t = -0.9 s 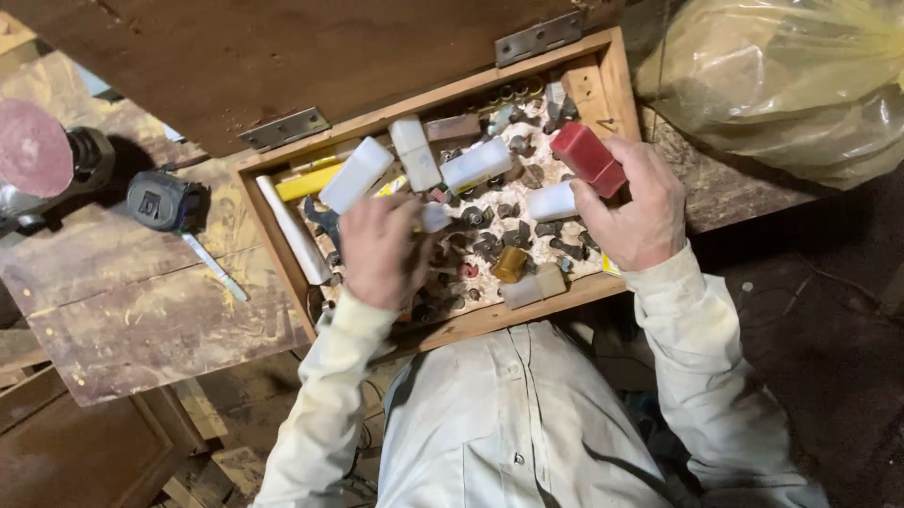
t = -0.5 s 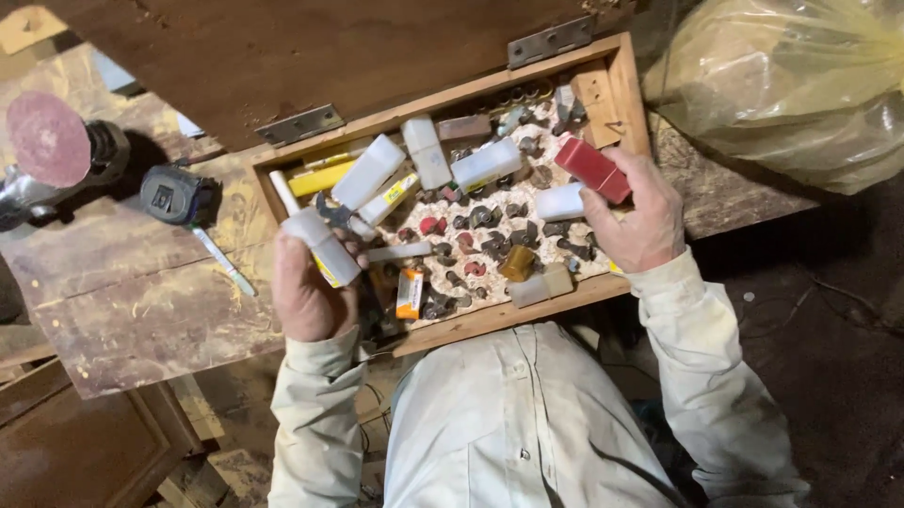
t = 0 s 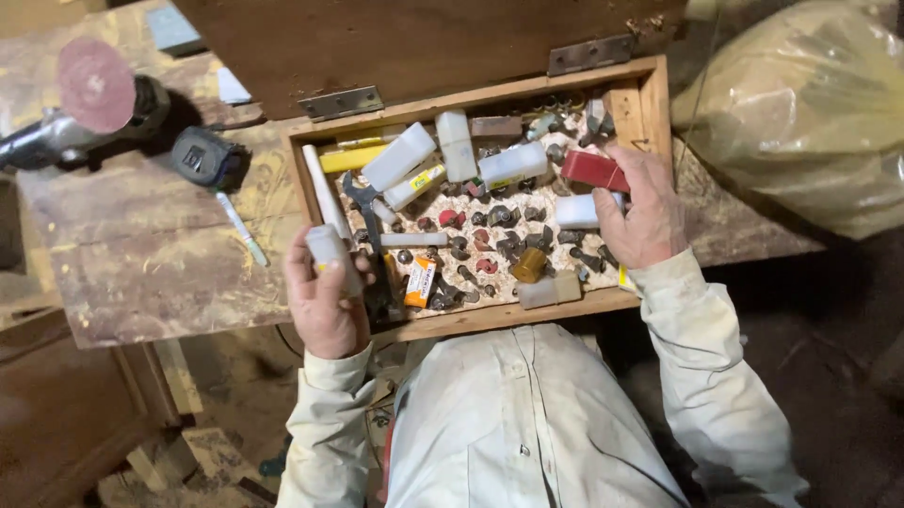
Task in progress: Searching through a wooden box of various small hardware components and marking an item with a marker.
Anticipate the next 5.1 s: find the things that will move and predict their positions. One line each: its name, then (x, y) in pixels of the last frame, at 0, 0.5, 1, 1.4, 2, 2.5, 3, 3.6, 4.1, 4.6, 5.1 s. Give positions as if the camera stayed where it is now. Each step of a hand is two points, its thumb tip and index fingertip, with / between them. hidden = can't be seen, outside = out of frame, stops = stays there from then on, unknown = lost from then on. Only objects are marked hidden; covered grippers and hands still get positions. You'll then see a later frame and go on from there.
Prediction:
small translucent case with yellow label: (333, 260) (402, 299) (415, 283) (408, 290) stops
dark metal router bit: hidden hidden hidden hidden (488, 270) (493, 273) (496, 277) (511, 282) (489, 225) (461, 211) hidden
left hand: (339, 260)/(311, 229) (416, 305)/(381, 286) (421, 292)/(395, 278) stops
right hand: (599, 191)/(608, 153) (588, 218)/(599, 170) (453, 197)/(455, 181) (445, 198)/(454, 189) (502, 262)/(513, 251) (505, 280)/(513, 251) (507, 281)/(507, 241) (524, 273)/(496, 229) (495, 222)/(494, 207) (456, 209)/(447, 206) (452, 202)/(450, 204)

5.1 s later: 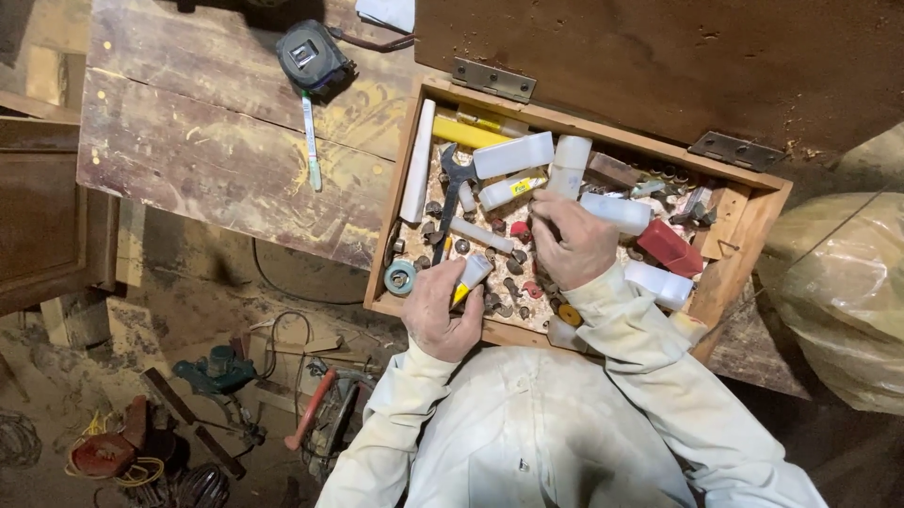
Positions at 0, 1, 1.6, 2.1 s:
small translucent case with yellow label: (470, 278) (380, 268) (380, 267) (456, 258)
large white plastic case: (513, 155) (501, 154) (697, 179) (650, 291)
slim white case with yellow label: (511, 189) (500, 193) (689, 222) (645, 324)
left hand: (478, 284)/(463, 264) (396, 267)/(364, 250) (395, 270)/(368, 250) (462, 260)/(454, 236)
right hand: (534, 215)/(533, 216) (526, 195)/(493, 140) (648, 217)/(697, 172) (611, 327)/(657, 268)

